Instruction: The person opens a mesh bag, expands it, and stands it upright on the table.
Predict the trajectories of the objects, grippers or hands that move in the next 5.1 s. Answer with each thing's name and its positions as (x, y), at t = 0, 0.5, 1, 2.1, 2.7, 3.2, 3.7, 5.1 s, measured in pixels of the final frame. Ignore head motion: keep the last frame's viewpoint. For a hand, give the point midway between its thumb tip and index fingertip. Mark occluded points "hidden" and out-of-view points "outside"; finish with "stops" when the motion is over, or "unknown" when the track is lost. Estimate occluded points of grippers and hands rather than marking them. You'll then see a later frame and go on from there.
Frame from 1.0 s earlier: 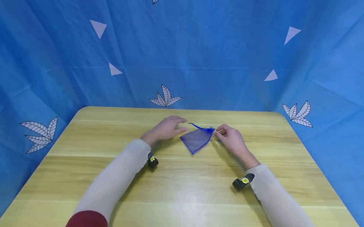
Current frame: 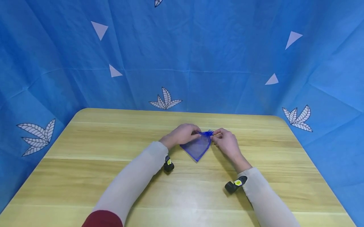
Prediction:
blue mesh drawstring bag: (197, 146) (200, 148) (198, 148) (190, 153) stops
left hand: (202, 134) (201, 136) (195, 135) (189, 140) (188, 142) (185, 140) (188, 141) (185, 138)
right hand: (213, 136) (213, 135) (207, 132) (198, 137) stops

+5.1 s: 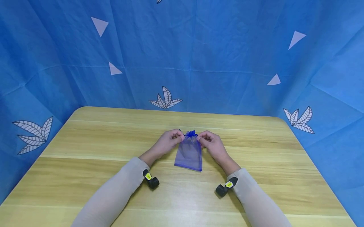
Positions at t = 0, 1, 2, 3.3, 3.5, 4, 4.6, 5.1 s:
left hand: (185, 138) (184, 136) (187, 138) (186, 138) (186, 138) (185, 136) (183, 134) (181, 131)

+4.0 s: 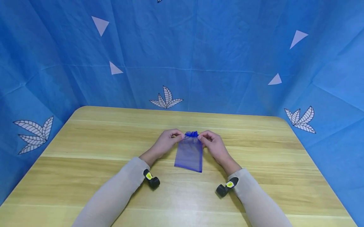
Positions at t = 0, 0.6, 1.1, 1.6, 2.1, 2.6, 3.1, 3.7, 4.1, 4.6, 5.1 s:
blue mesh drawstring bag: (189, 153) (189, 150) (189, 147) (190, 148) (188, 146) (183, 148) (182, 151) (183, 153) (183, 152) (183, 152) (186, 156)
left hand: (186, 136) (184, 134) (181, 130) (183, 132) (180, 129) (180, 129) (182, 132) stops

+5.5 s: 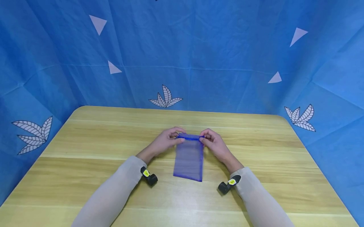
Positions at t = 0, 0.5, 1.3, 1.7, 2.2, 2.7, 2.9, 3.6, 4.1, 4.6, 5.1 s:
blue mesh drawstring bag: (189, 158) (194, 159) (189, 155) (190, 155) (188, 152) (191, 152) (188, 151) (191, 150) (188, 148) (193, 147) (191, 144)
left hand: (187, 136) (185, 141) (184, 133) (183, 135) (181, 132) (182, 133) (181, 132) (181, 132) (179, 130) (182, 132) (179, 130)

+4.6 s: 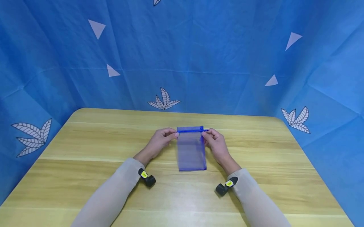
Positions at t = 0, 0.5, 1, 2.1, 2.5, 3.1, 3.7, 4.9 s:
blue mesh drawstring bag: (191, 149) (189, 145) (191, 140) (190, 141) (187, 139) (187, 138) (188, 135) (186, 130)
left hand: (180, 133) (177, 131) (179, 132) (182, 141) (179, 138) (179, 135) (179, 137) (176, 131)

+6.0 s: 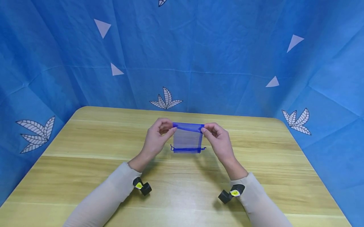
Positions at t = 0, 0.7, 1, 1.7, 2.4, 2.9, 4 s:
blue mesh drawstring bag: (188, 137) (186, 140) (184, 143) (184, 145) (189, 144) (188, 143) (187, 149)
left hand: (175, 126) (177, 124) (176, 125) (178, 127) (179, 130) (179, 130) (185, 135)
right hand: (203, 129) (199, 130) (194, 138) (199, 135) (203, 133) (203, 133) (198, 136)

